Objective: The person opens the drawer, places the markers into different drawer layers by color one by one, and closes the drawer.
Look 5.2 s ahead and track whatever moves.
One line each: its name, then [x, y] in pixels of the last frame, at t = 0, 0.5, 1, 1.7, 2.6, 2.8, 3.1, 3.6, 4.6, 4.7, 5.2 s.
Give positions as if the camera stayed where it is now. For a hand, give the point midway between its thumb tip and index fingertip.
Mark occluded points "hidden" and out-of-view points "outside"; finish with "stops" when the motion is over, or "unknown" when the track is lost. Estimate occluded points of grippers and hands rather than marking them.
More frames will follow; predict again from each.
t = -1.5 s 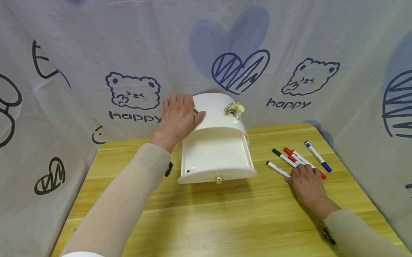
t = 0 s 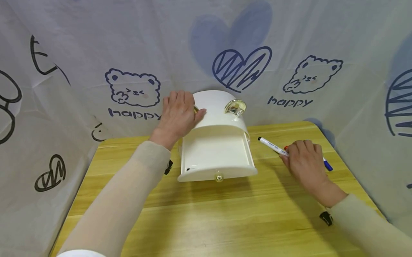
white marker with black ends: [276, 148] [275, 140] [271, 134] [242, 131] [216, 141] [216, 142] [217, 143] [216, 144] [214, 167] stops
right hand: [280, 151] [281, 144] [278, 139] [251, 134] [227, 142] [226, 143] [226, 144] [226, 146] [223, 146] [224, 145] [226, 140]

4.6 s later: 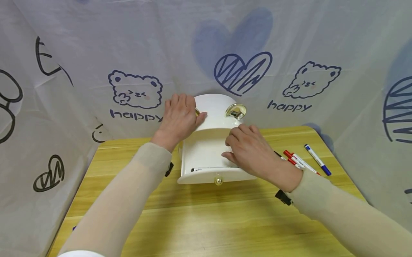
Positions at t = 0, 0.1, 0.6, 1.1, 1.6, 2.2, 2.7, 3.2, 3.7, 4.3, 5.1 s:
right hand: [224, 148] [224, 147] [226, 143] [232, 138] [264, 140] [298, 158] [301, 168] [295, 172] [292, 171] [292, 172] [286, 171]

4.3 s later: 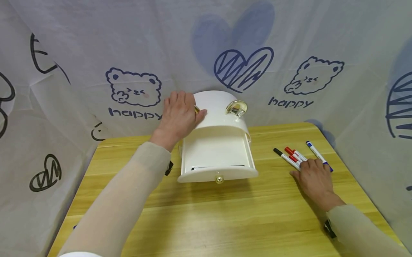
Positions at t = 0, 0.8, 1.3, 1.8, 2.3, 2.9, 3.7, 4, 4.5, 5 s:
white marker with black cap: [289, 161] [285, 162] [283, 162] [281, 158] [279, 149] [275, 135] [222, 143] [219, 147] [219, 148] [220, 164]
right hand: [293, 170] [287, 168] [285, 167] [284, 163] [282, 153] [281, 141] [235, 146] [231, 151] [231, 151] [232, 145]

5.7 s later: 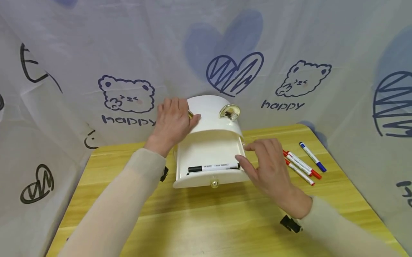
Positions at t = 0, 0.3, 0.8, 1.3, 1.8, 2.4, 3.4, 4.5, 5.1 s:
white arched drawer with gold knob: [212, 162] [212, 162] [212, 162] [212, 162] [212, 162] [212, 158] [210, 148] [208, 141] [209, 141]
right hand: [239, 152] [244, 163] [241, 181] [219, 183] [215, 181] [216, 174] [212, 160] [210, 144] [221, 155]

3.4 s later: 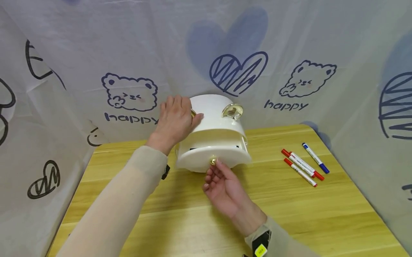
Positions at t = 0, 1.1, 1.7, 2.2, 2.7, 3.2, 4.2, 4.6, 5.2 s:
right hand: [214, 160] [212, 143] [223, 154] [263, 163] [289, 165] [302, 164] [300, 172] stops

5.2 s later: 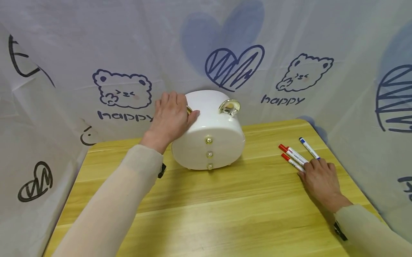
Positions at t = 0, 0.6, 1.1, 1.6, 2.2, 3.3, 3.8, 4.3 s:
right hand: [298, 169] [295, 168] [294, 169] [294, 169] [282, 167] [245, 162] [223, 160] [218, 158]

